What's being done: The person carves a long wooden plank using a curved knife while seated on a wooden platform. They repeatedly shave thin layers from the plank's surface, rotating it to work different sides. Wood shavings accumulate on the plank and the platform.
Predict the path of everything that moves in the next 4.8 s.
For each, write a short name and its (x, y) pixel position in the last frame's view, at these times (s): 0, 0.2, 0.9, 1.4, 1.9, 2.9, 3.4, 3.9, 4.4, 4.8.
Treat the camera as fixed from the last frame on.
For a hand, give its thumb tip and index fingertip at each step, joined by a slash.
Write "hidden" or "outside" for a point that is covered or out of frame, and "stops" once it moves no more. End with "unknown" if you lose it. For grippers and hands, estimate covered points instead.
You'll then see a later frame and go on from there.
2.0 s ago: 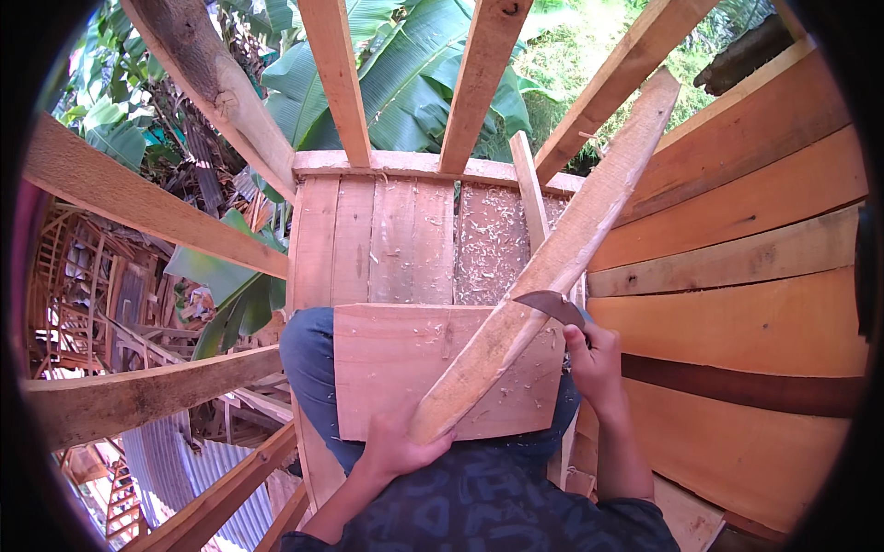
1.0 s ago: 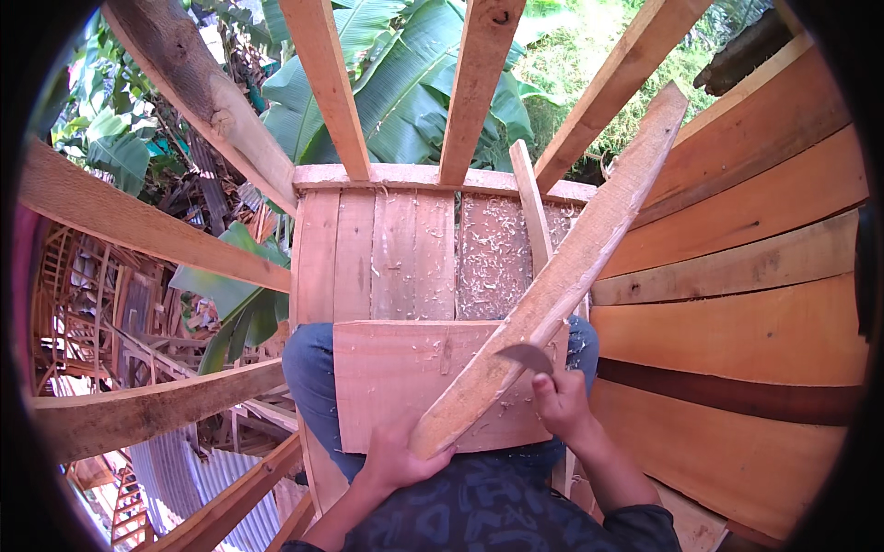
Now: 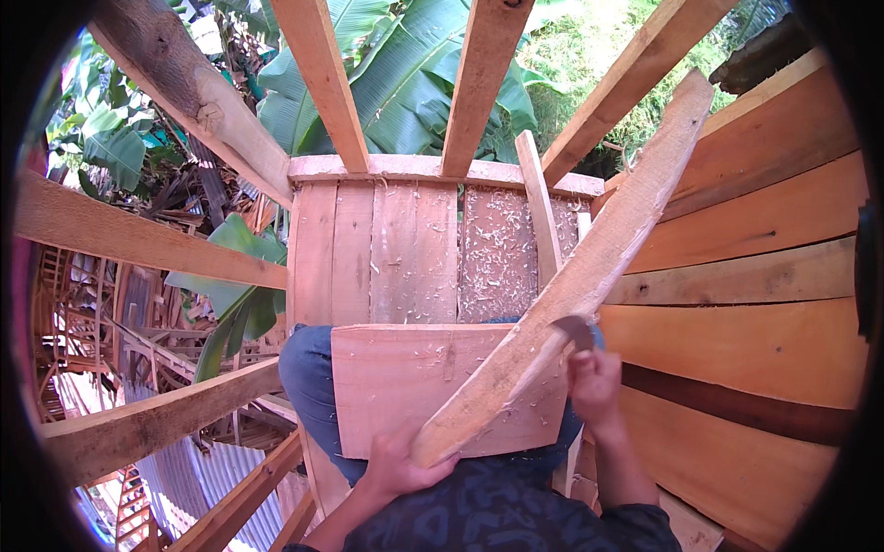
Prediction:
long wooden plank: (577, 287) (590, 291) (590, 294) (584, 302) (582, 324) (515, 348) (508, 361) stops
curved knife: (576, 330) (526, 391) (532, 396) (661, 303) (592, 348) (476, 431) (486, 413) (646, 318) (502, 399) (504, 398)
left hand: (457, 456)/(437, 427) (458, 458)/(438, 430) (460, 458)/(439, 428) (462, 456)/(441, 424) (469, 481)/(450, 434) (458, 470)/(463, 433) (459, 467)/(465, 445) (454, 473)/(463, 433) (458, 468)/(465, 426) (457, 468)/(467, 422)
right hand: (574, 353)/(570, 371) (553, 380)/(566, 386) (571, 374)/(580, 385) (649, 313)/(620, 340) (540, 377)/(539, 370) (478, 447)/(509, 446) (486, 426)/(526, 422) (629, 347)/(636, 373) (499, 414)/(544, 409) (501, 409)/(543, 408)

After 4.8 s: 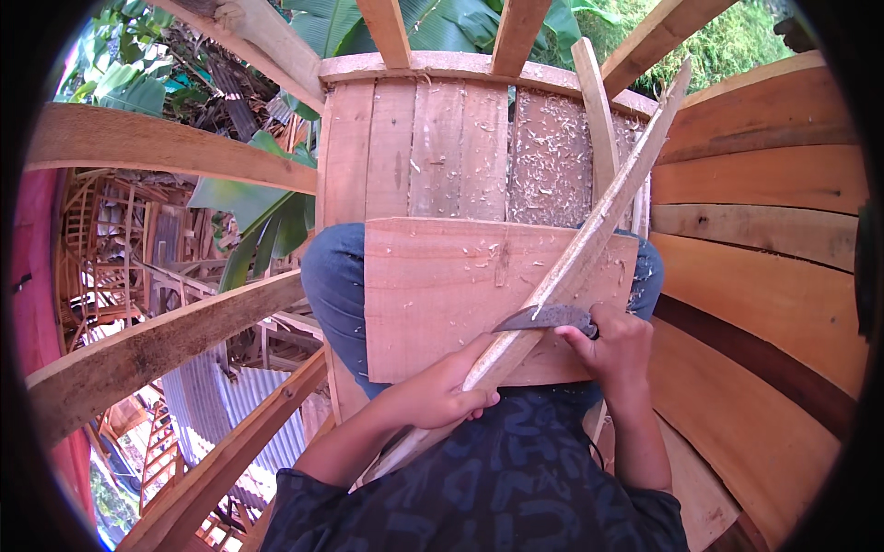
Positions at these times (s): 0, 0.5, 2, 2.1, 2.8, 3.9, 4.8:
long wooden plank: (566, 275) (567, 280) (569, 276) (568, 276) (573, 282) (559, 255) (572, 249)
curved knife: (555, 316) (510, 346) (533, 336) (531, 336) (507, 363) (523, 350) (529, 348)
left hand: (497, 395)/(512, 342) (500, 397)/(505, 360) (489, 403)/(497, 360) (488, 402)/(496, 360) (484, 406)/(499, 376) (467, 410)/(466, 336) (472, 414)/(467, 345)
right hand: (551, 329)/(595, 333) (521, 360)/(557, 360) (534, 374)/(537, 383) (532, 373)/(535, 381) (519, 396)/(517, 387) (525, 368)/(558, 373) (529, 364)/(569, 366)

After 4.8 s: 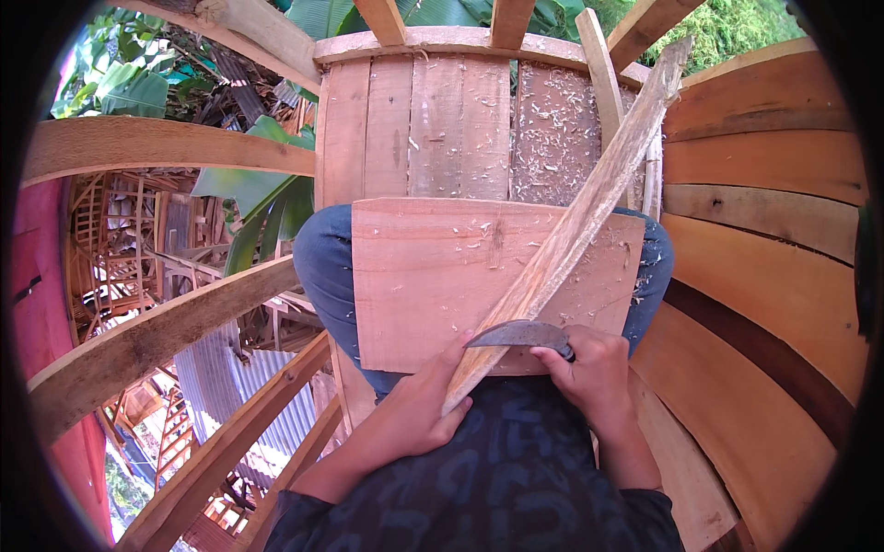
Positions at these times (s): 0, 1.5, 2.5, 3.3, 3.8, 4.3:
long wooden plank: (576, 229) (618, 229) (590, 215) stops
curved knife: (529, 334) (640, 250) (569, 286) (533, 325) (513, 345) (579, 283)
left hand: (466, 401)/(463, 330) (477, 417)/(483, 380) (467, 389)/(470, 342) (470, 386)/(469, 340) stops
right hand: (527, 351)/(571, 354) (610, 278)/(564, 272) (563, 305)/(601, 316) (545, 324)/(582, 330) (512, 360)/(553, 346) (566, 306)/(596, 320)

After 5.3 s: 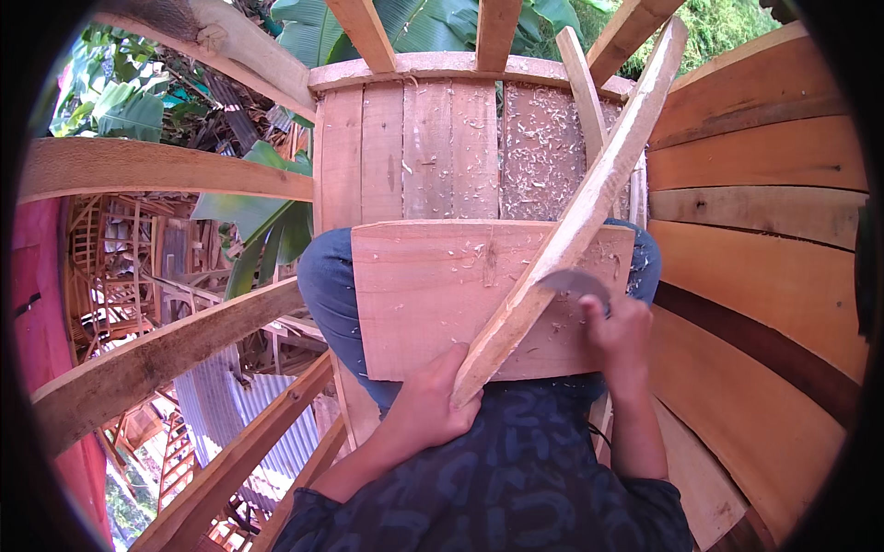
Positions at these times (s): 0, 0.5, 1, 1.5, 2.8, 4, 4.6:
curved knife: (581, 284) (547, 318) (538, 334) (591, 313) (568, 300) (672, 252) (566, 317)
right hand: (580, 292)/(613, 307) (544, 322)/(591, 324) (531, 349)/(576, 344) (587, 326)/(619, 331) (551, 313)/(603, 307) (670, 263)/(669, 295) (552, 330)/(596, 337)

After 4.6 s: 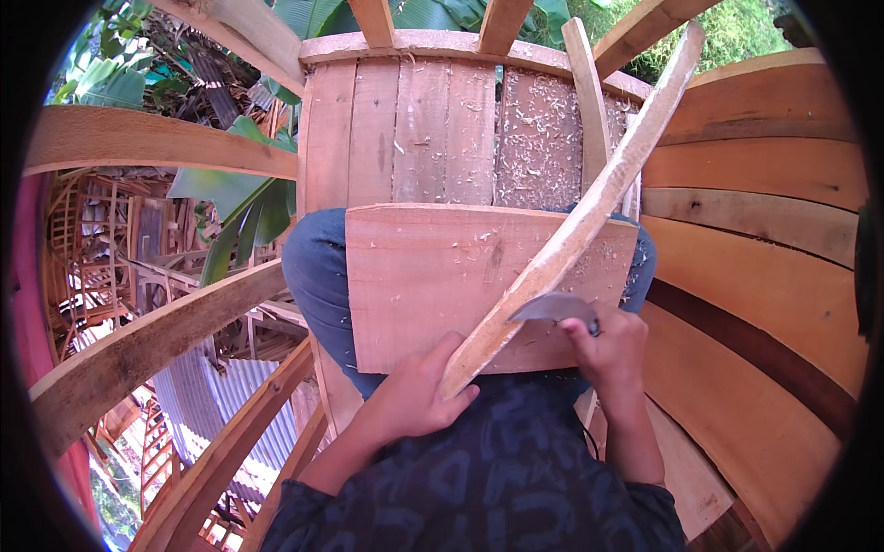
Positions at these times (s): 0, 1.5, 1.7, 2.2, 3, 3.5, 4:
curved knife: (564, 308) (553, 290) (721, 233) (548, 301) (561, 285) (548, 290) (599, 304)
right hand: (552, 321)/(591, 328) (545, 296)/(598, 298) (716, 239)/(703, 283) (536, 317)/(589, 311) (554, 296)/(604, 298) (542, 301)/(582, 307) (590, 317)/(628, 337)

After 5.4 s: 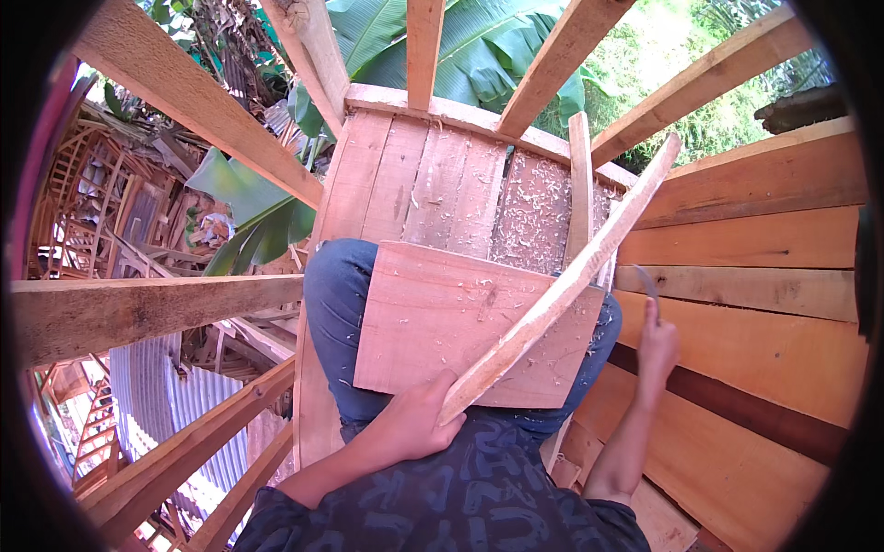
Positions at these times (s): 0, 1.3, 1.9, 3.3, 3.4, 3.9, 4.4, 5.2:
long wooden plank: (573, 283) (592, 280) (580, 273) (526, 259) (521, 262) (521, 268) (545, 266) (551, 269)
curved knife: (651, 288) (611, 299) (600, 298) (607, 319) (606, 319) (602, 333) (539, 348) (535, 332)
rectangular wooden board: (475, 327) (475, 327) (475, 327) (482, 340) (480, 344) stops
left hand: (463, 420)/(455, 387) (473, 424)/(448, 379) (474, 413)/(442, 364) (405, 392)/(391, 347) (405, 394)/(391, 350) (400, 397)/(387, 355) (422, 413)/(402, 374) (446, 416)/(425, 383)
right hand: (649, 304)/(649, 339) (582, 297)/(571, 300) (567, 300)/(546, 309) (588, 306)/(592, 297) (587, 311)/(592, 301) (586, 323)/(588, 310) (542, 358)/(549, 362) (531, 344)/(566, 357)

